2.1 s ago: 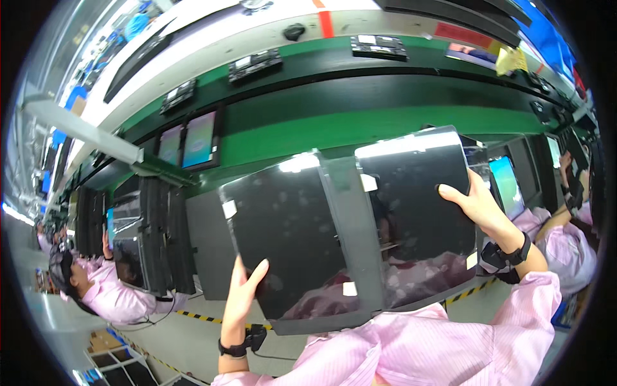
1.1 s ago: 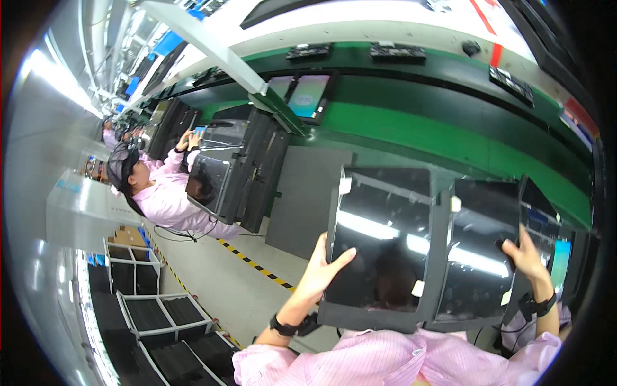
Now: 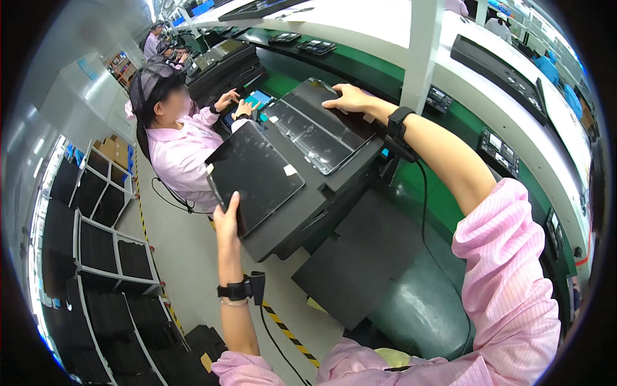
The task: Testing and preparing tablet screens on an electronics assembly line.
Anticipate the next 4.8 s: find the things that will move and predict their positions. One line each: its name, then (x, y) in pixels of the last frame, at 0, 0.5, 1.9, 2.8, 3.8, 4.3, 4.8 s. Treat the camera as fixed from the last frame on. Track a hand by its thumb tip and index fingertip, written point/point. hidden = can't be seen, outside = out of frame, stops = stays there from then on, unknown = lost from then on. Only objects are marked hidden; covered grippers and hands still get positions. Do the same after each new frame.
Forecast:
black foam tray: (304, 172) (306, 158) stops
black tablet in protective film: (255, 177) (270, 177) stops
black tablet in protective film: (318, 125) (339, 130) stops
black foam tray: hidden hidden hidden (496, 379) outside (481, 340) (474, 310)
black tablet in protective film: (521, 350) (521, 350) (521, 350) (521, 350) (511, 362) (461, 312) (448, 286)
left hand: (236, 196)/(234, 195) (252, 246)/(242, 223) unknown
right hand: (322, 106)/(332, 88) (556, 213)/(562, 211) unknown

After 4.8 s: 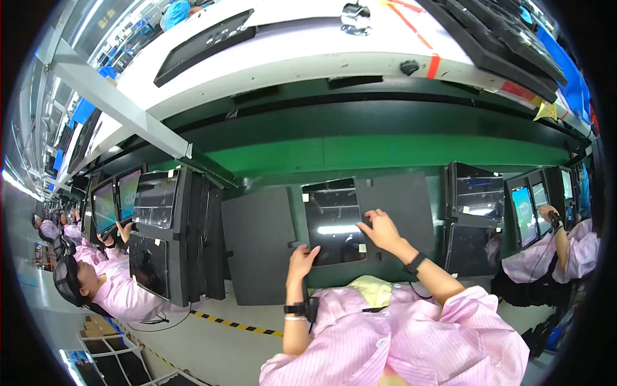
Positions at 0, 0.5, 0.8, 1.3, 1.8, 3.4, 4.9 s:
black tablet in protective film: (149, 264) (149, 264) (149, 264) (149, 264) (149, 264) (173, 256) (192, 258)
black tablet in protective film: (156, 200) (156, 200) (156, 200) (156, 200) (156, 200) (161, 203) (293, 197)
black tablet in protective film: (335, 222) (344, 222) (372, 225) (391, 227) (396, 242) (374, 217) (374, 217)
left hand: (318, 248)/(305, 246) (326, 250)/(317, 248) (343, 296)/(348, 269) (352, 330)/(355, 279) (349, 351)/(345, 324) (145, 266)/(130, 272) (175, 312)/(159, 308)
right hand: (362, 226)/(369, 216) (362, 213)/(355, 217) (395, 204)/(388, 203) (422, 209)/(415, 209) (439, 223)/(434, 221) (148, 227)/(136, 213) (304, 187)/(306, 102)

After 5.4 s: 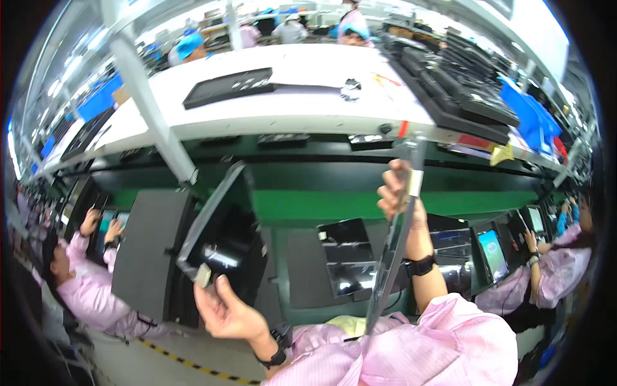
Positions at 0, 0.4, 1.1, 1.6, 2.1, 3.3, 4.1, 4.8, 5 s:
black tablet in protective film: (227, 241) (192, 227) (224, 250) (221, 246) (243, 222) (274, 227) (216, 211) (230, 221) (237, 232)
black tablet in protective film: (397, 236) (354, 227) (332, 240) (307, 262) (272, 250) stops
left hand: (216, 281)/(193, 277) (198, 280)/(189, 288) (195, 250)/(195, 242) (219, 264)/(223, 250) (244, 278)/(248, 270) (257, 253)/(261, 227) (213, 276)/(219, 270) (229, 288)/(245, 274) (227, 279)/(245, 272)
right hand: (406, 189)/(396, 172) (373, 229)/(406, 230) (339, 214)/(354, 181) (308, 239)/(313, 215) (264, 210)/(259, 173) (273, 201)/(275, 209) (279, 188)/(277, 181) (289, 190)/(289, 180) (324, 183)/(320, 177)

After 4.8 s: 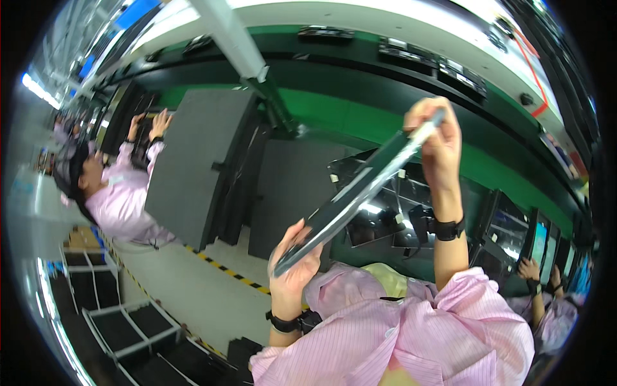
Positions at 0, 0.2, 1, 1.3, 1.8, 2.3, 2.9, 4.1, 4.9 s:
black tablet in protective film: (359, 193) (379, 196) (287, 228) (294, 216) (294, 212) (292, 214) (294, 214) (292, 215) (297, 215)
black tablet in protective film: (374, 217) (374, 217) (374, 217) (363, 193) (331, 177) (341, 172) (361, 194) (348, 178) (300, 208)
left hand: (291, 226)/(316, 211) (294, 221)/(321, 216) (233, 201)/(245, 203) (254, 188)/(261, 188) (257, 184)/(263, 185) (258, 185)/(265, 183) (260, 182)/(267, 181) (261, 179)/(267, 181) (267, 177)/(272, 176)
right hand: (421, 135)/(420, 116) (462, 141)/(452, 125) (328, 283)/(328, 260) (372, 176)/(389, 166) (346, 186)/(357, 173) (364, 138)/(370, 133) (359, 156)/(354, 160) (376, 158)/(391, 152) (288, 177)/(285, 171)

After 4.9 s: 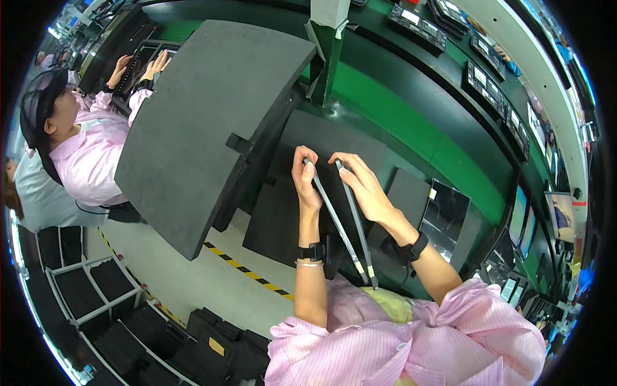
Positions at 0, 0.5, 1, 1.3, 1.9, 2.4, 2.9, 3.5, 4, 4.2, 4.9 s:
black tablet in protective film: (337, 222) (322, 226) (314, 220) (320, 222) (322, 223) (304, 217) (310, 206) hidden hidden hidden (180, 175)
black tablet in protective film: (357, 222) (356, 218) (349, 215) (356, 215) (367, 211) (355, 214) (338, 205) (371, 197) (401, 229) (389, 236) (265, 90)
left hand: (310, 165)/(311, 161) (288, 162)/(296, 165) (280, 156)/(290, 161) (288, 158)/(297, 163) (290, 162)/(298, 166) (281, 156)/(290, 155) (324, 134)/(330, 130) (393, 124)/(395, 122) (491, 145)/(487, 140) (437, 73)/(424, 67) (116, 95)/(126, 115)
right hand: (341, 173)/(335, 162) (339, 163)/(333, 156) (340, 159)/(334, 152) (347, 158)/(338, 153) (360, 158)/(349, 157) (352, 158)/(343, 153) (343, 150)/(335, 146) (392, 223)/(403, 206) (429, 263)/(438, 248) (432, 269)/(434, 241) (321, 76)/(309, 49)

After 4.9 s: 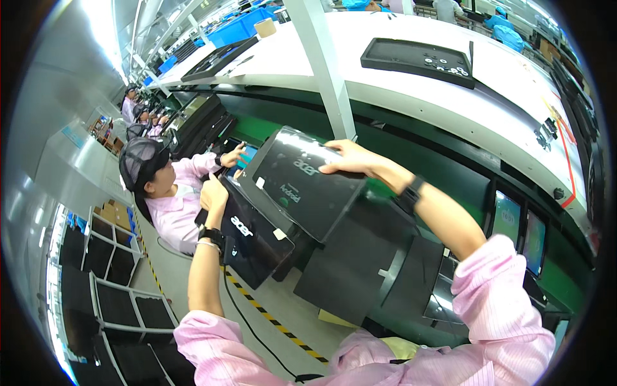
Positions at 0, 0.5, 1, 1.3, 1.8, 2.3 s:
black tablet in protective film: (249, 232) (238, 233) (245, 221) (244, 221) (303, 209) hidden
black tablet in protective film: (304, 181) (284, 173) (291, 166) stops
left hand: (212, 172)/(216, 186) (237, 182)/(228, 181) (246, 215)/(238, 205) (248, 233)/(229, 220) (460, 264)/(462, 237) (452, 245)/(452, 228)
right hand: (325, 173)/(322, 157) (303, 171)/(296, 147) (545, 138)/(556, 117) (546, 134)/(553, 118) (498, 261)/(507, 249) (506, 267)/(521, 248)

